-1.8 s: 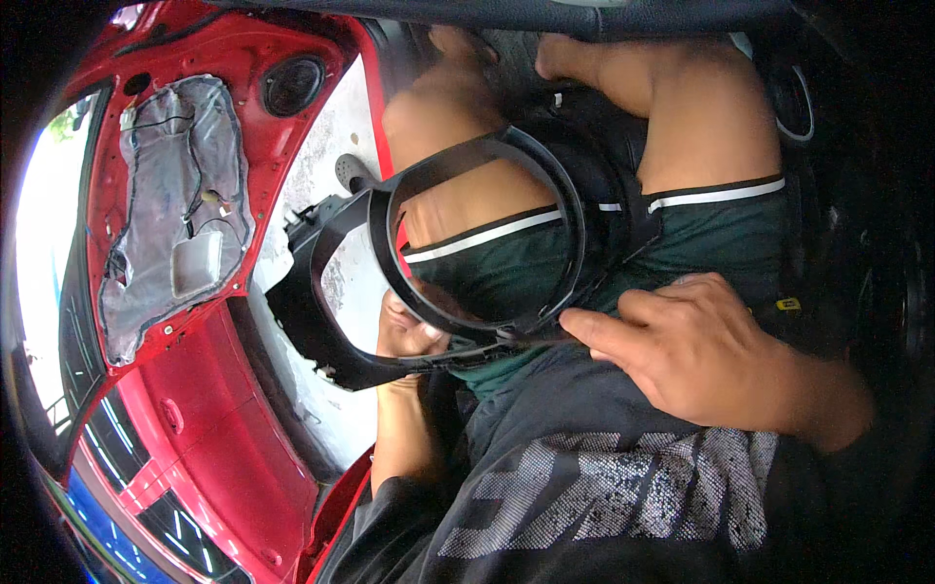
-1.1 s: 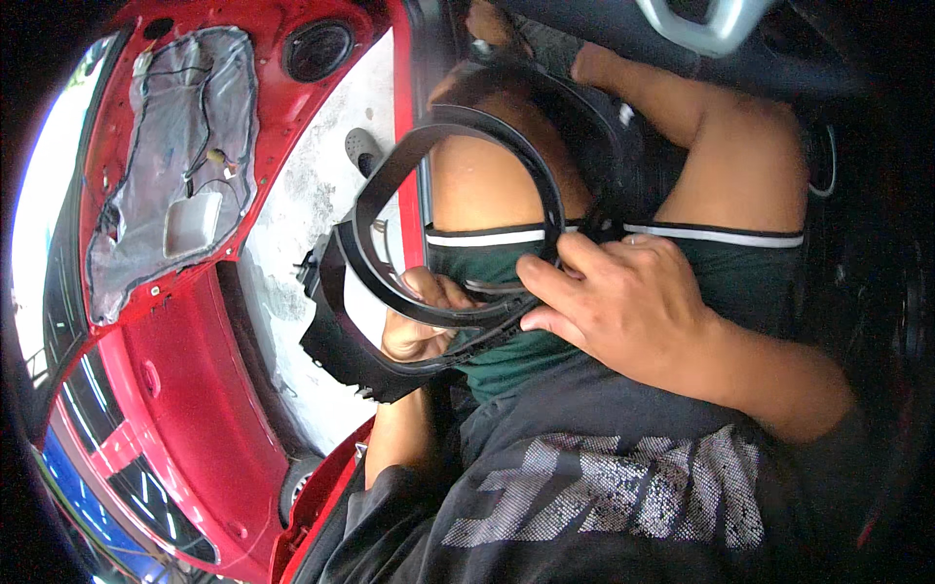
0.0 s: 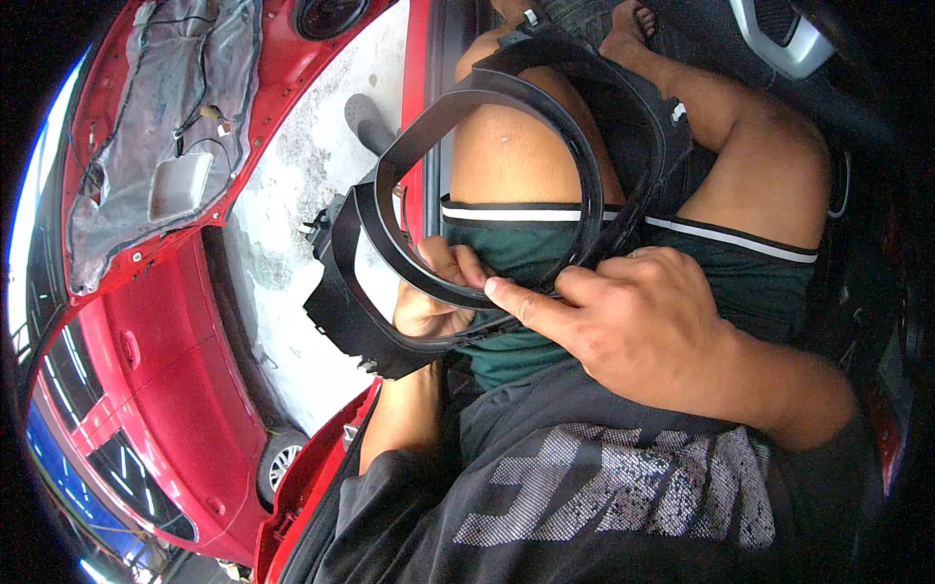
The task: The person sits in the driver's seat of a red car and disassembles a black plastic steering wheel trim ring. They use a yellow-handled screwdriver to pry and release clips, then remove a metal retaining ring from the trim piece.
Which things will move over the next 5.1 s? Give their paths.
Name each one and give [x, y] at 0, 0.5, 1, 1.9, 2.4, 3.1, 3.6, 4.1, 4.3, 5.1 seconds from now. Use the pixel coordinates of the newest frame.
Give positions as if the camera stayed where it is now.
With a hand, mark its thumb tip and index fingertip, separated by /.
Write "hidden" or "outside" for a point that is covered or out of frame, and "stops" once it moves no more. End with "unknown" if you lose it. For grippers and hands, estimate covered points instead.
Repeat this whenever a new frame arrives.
black plastic trim ring bezel: [486, 204] [490, 210] [483, 223] [507, 208] [508, 218] [498, 207] stops
forked metal pry tool: hidden hidden [553, 303] [575, 279] [568, 296] [596, 293] [576, 288] stops
left hand: [448, 300]/[448, 281] [461, 302]/[461, 290] [492, 318]/[469, 303] [509, 319]/[502, 290] [505, 319]/[488, 301] [467, 302]/[468, 282] [473, 301]/[465, 280] [473, 301]/[467, 281] [470, 304]/[467, 282] [500, 304]/[492, 284]
right hand: [565, 325]/[526, 287] [564, 320]/[523, 283] [592, 319]/[559, 285] [567, 301]/[596, 281] [567, 307]/[596, 288] [625, 305]/[632, 293] [614, 304]/[604, 282] [613, 298]/[603, 278] [612, 295]/[602, 278] [609, 308]/[599, 283]

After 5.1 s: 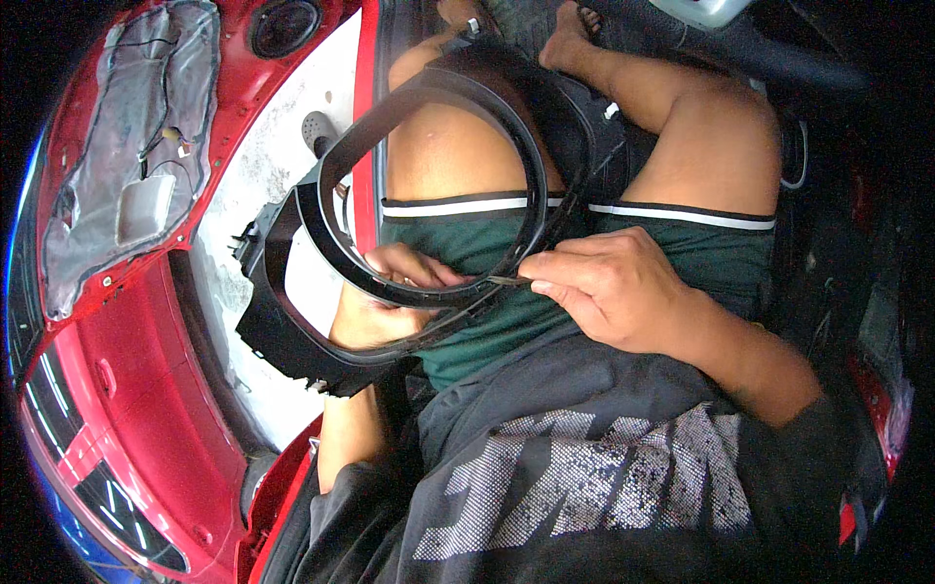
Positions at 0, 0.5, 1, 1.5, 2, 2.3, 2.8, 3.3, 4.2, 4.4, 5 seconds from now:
black plastic trim ring bezel: [428, 215] [406, 215] [408, 200] [424, 188] [419, 192] [422, 197] [424, 204] [415, 196] [418, 140] [422, 150] [426, 173]
forked metal pry tool: [511, 280] [541, 258] [576, 232] [615, 203] [600, 243] [545, 244] [536, 250] [544, 255] [528, 267] [503, 290] [478, 258]
left hand: [435, 305]/[427, 286] [411, 300]/[387, 288] [424, 301]/[384, 272] [416, 287]/[393, 266] [405, 291]/[385, 267] [428, 293]/[391, 263] [439, 292]/[402, 271] [413, 281]/[400, 249] [298, 183]/[363, 119] [277, 193]/[352, 130] [318, 165]/[384, 143]
right hand: [545, 300]/[533, 275] [537, 291]/[500, 226] [527, 298]/[501, 225] [627, 225]/[614, 180] [621, 258]/[595, 219] [609, 284]/[571, 239] [588, 299]/[560, 247] [577, 287]/[555, 235] [522, 297]/[567, 238] [504, 336]/[544, 276] [544, 294]/[501, 253]

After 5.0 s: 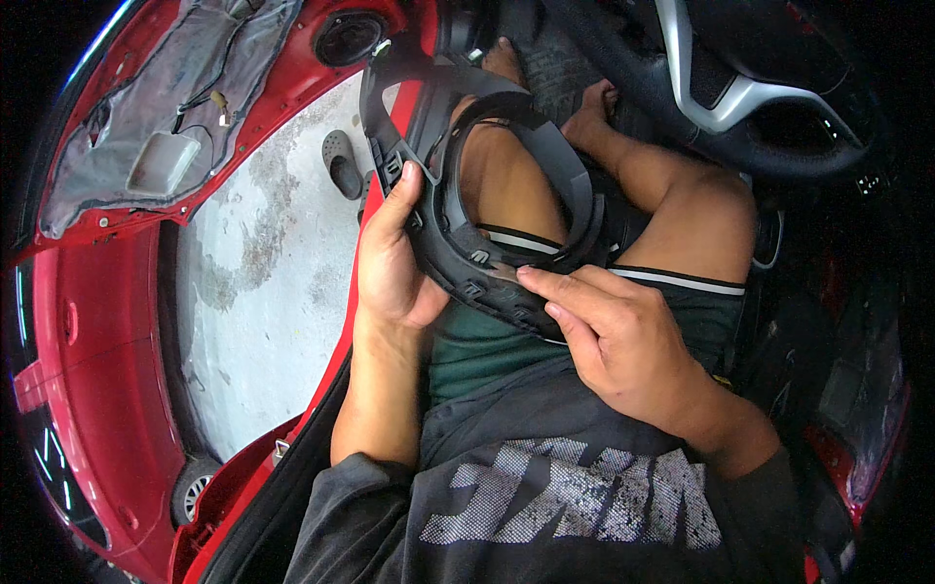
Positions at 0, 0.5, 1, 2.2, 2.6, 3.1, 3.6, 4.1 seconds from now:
forked metal pry tool: [511, 274] [509, 276] [508, 275] [556, 294] [556, 290] [551, 284] [541, 288] [547, 258]
left hand: [391, 163]/[457, 162] [393, 167]/[461, 169] [394, 176]/[461, 173] [346, 199]/[433, 165] [338, 199]/[436, 168] [348, 210]/[430, 162] [347, 208]/[429, 165] [319, 195]/[427, 152]
right hand: [559, 313]/[533, 273] [556, 312]/[531, 277] [558, 307]/[530, 274] [594, 314]/[580, 291] [595, 306]/[581, 288] [609, 311]/[587, 288] [591, 313]/[566, 289] [583, 275]/[564, 241]

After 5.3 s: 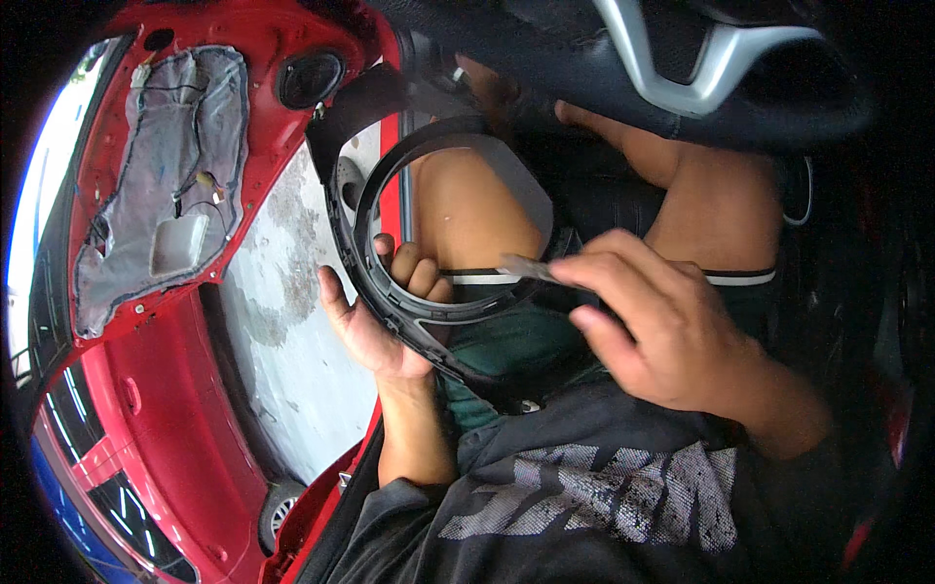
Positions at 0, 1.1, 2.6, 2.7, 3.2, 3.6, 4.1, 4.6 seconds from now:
forked metal pry tool: [544, 273] [511, 301] hidden hidden hidden hidden hidden hidden
left hand: [317, 272]/[382, 253] [327, 277]/[383, 272] [326, 270]/[390, 255] stops
right hand: [587, 317]/[566, 272] [582, 306]/[552, 290] [525, 284]/[517, 281] [521, 284]/[514, 280] [503, 285]/[511, 282] [495, 285]/[500, 280] [496, 269]/[480, 264] [490, 249]/[454, 243]

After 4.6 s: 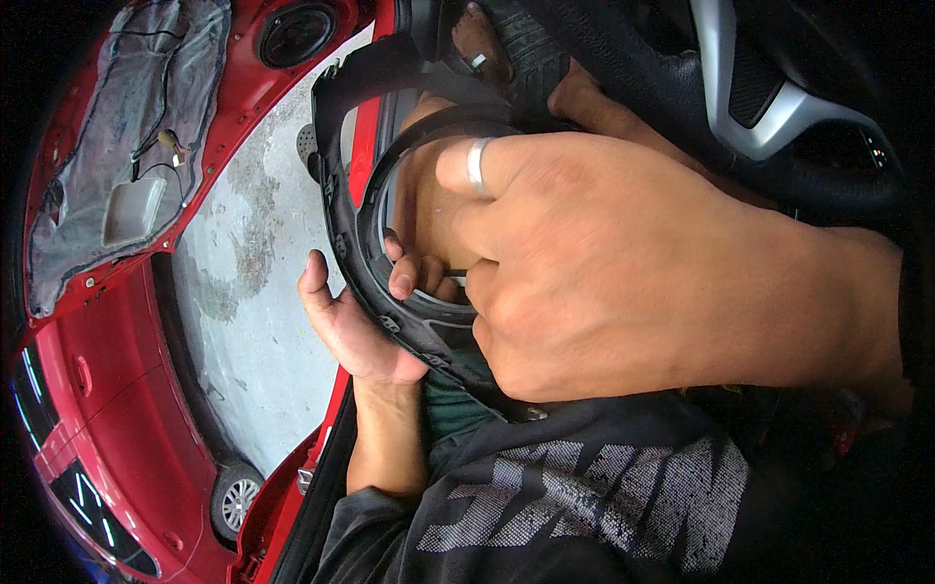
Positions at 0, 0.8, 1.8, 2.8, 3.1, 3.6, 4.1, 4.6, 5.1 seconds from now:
black plastic trim ring bezel: [424, 229] [431, 230] [428, 228] [415, 238] [411, 245] [408, 253] [412, 248] [410, 252] [420, 255]
forked metal pry tool: hidden [516, 313] [479, 344] [545, 309] [559, 307] [530, 326] [505, 329] [534, 330] [504, 333]
left hand: [301, 259]/[387, 242] [299, 263]/[343, 207] [359, 316]/[377, 290] [443, 334]/[429, 324] [432, 345]/[428, 321] [454, 346]/[449, 302] [464, 353]/[456, 308] [458, 350]/[453, 309] [467, 345]/[464, 313]
right hand: [517, 261]/[477, 249] [542, 302]/[526, 275] [514, 337]/[498, 297] [579, 324]/[558, 263] [622, 311]/[589, 280] [598, 345]/[580, 324] [590, 353]/[581, 336] [615, 330]/[587, 310] [580, 348]/[583, 340]

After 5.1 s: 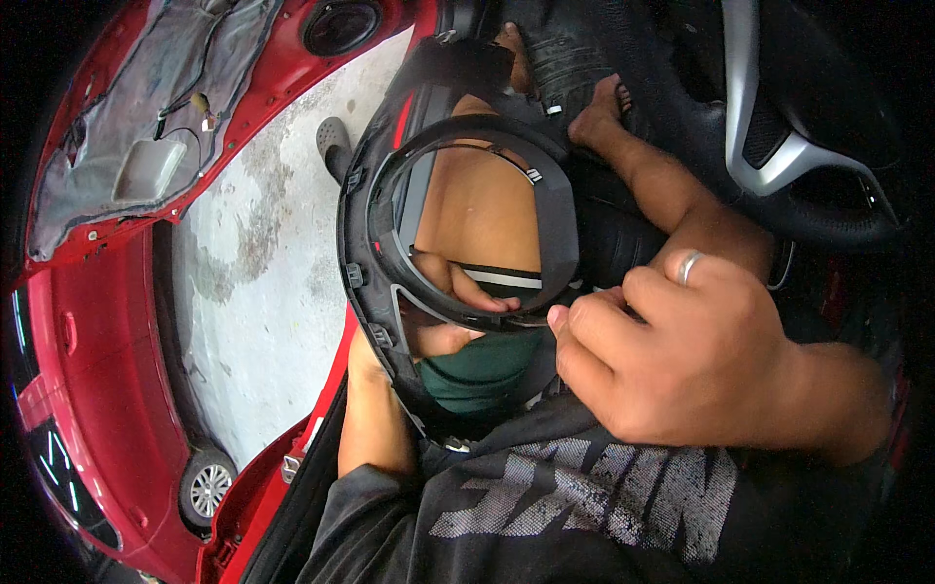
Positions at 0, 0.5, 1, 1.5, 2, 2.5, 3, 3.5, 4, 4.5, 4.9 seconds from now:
black plastic trim ring bezel: [457, 244] [456, 240] [469, 235] [469, 234] [467, 240] [459, 226] [459, 229] [464, 233] [476, 252] [525, 321] [575, 423]
forked metal pry tool: [538, 321] [589, 295] [599, 274] [590, 273] [584, 297] [583, 294] [582, 290] [582, 285] [575, 322] [652, 306] [745, 374]
left hand: [492, 336]/[492, 304] [478, 325]/[446, 307] [469, 321]/[432, 307] [469, 326]/[433, 307] [480, 323]/[462, 244] [483, 322]/[468, 284] [477, 326]/[472, 284] [477, 322]/[465, 289] [506, 309]/[457, 228] [539, 313]/[489, 209] [600, 411]/[589, 283]
right hand: [606, 340]/[609, 333] [632, 301]/[625, 293] [608, 289]/[608, 283] [604, 290]/[604, 283] [643, 303]/[621, 286] [602, 299]/[598, 280] [571, 311]/[584, 288] [601, 336]/[604, 246] [579, 304]/[568, 278] [622, 328]/[609, 296] [704, 408]/[674, 375]

